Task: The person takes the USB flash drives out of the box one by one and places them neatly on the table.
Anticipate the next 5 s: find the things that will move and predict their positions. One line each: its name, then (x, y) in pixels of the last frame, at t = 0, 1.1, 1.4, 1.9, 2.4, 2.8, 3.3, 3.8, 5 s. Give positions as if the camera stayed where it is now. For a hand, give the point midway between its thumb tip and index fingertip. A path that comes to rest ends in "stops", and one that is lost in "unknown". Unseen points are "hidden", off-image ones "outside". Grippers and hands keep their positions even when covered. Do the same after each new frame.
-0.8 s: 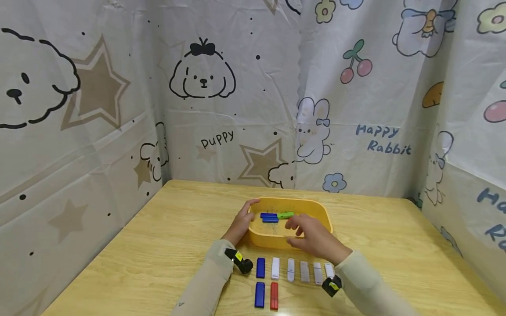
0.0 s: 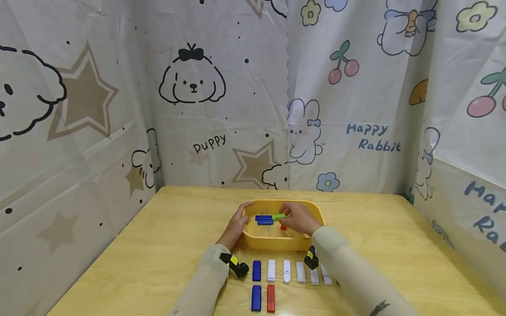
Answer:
green USB flash drive: (278, 217) (279, 219) (278, 220) (280, 222) (282, 224) (283, 226) (281, 223) (287, 213) (295, 235)
right hand: (273, 215) (273, 221) (273, 220) (275, 223) (277, 225) (277, 224) (276, 224) (279, 213) (287, 234)

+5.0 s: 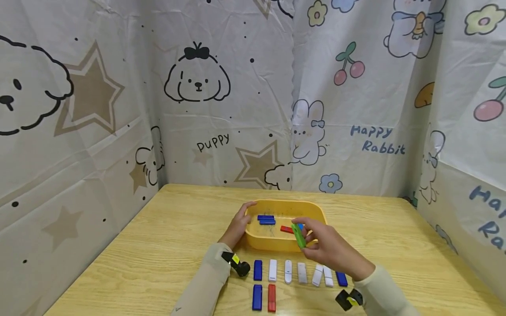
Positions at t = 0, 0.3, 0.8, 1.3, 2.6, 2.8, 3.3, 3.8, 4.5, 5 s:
green USB flash drive: (299, 235) (302, 234) (302, 247) (298, 258) (302, 298) stops
right hand: (290, 234) (293, 232) (292, 247) (286, 255) (295, 299) (295, 299) (294, 298) (293, 299) (290, 293) (285, 265)

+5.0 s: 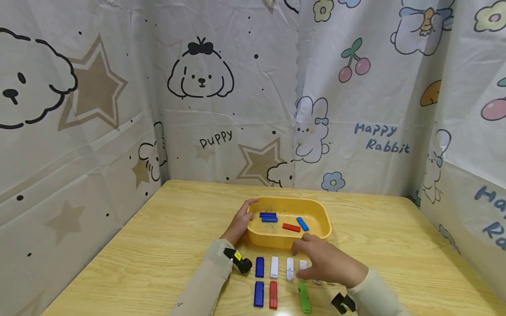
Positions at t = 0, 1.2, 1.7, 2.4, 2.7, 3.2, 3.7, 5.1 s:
light blue USB flash drive: (303, 224) (303, 224) (302, 224) (303, 226) (301, 225) (300, 220) (300, 217) (292, 269)
right hand: (287, 262) (293, 222) (292, 221) (295, 227) (293, 226) (291, 221) (290, 218) (281, 266)

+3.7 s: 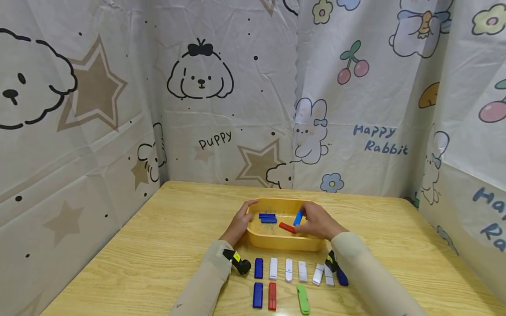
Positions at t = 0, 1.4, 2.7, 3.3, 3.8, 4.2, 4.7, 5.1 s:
light blue USB flash drive: (299, 218) (291, 270) (289, 298) stops
right hand: (289, 219) (280, 267) (279, 296) (278, 296) (279, 297) (278, 296) (278, 293) (277, 266)

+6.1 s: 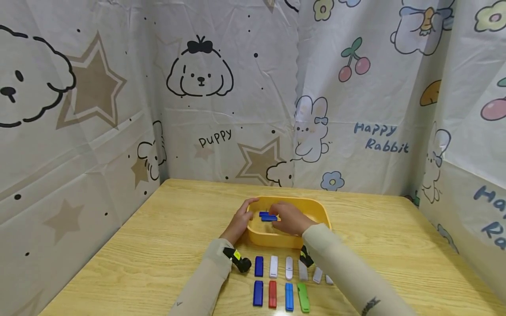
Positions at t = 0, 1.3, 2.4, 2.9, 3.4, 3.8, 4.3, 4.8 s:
dark blue USB flash drive: (269, 219) (270, 222) (271, 224) (273, 223) (277, 217) (287, 224) (301, 241) (313, 257)
right hand: (265, 218) (263, 221) (263, 223) (262, 222) (265, 219) (274, 227) (289, 242) (300, 259)

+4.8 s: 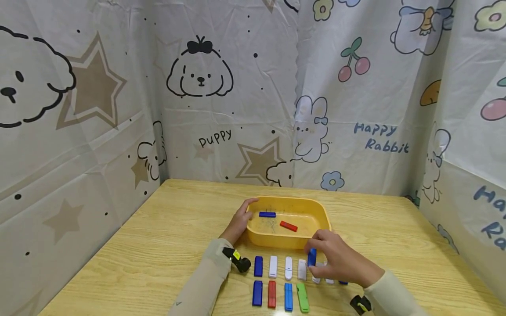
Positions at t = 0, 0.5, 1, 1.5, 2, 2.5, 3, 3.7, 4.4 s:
dark blue USB flash drive: (312, 257) (318, 280) (318, 294) (319, 298) stops
right hand: (299, 259) (305, 282) (307, 295) (307, 297) (307, 298) (306, 291) (303, 289) (296, 269) (288, 226)

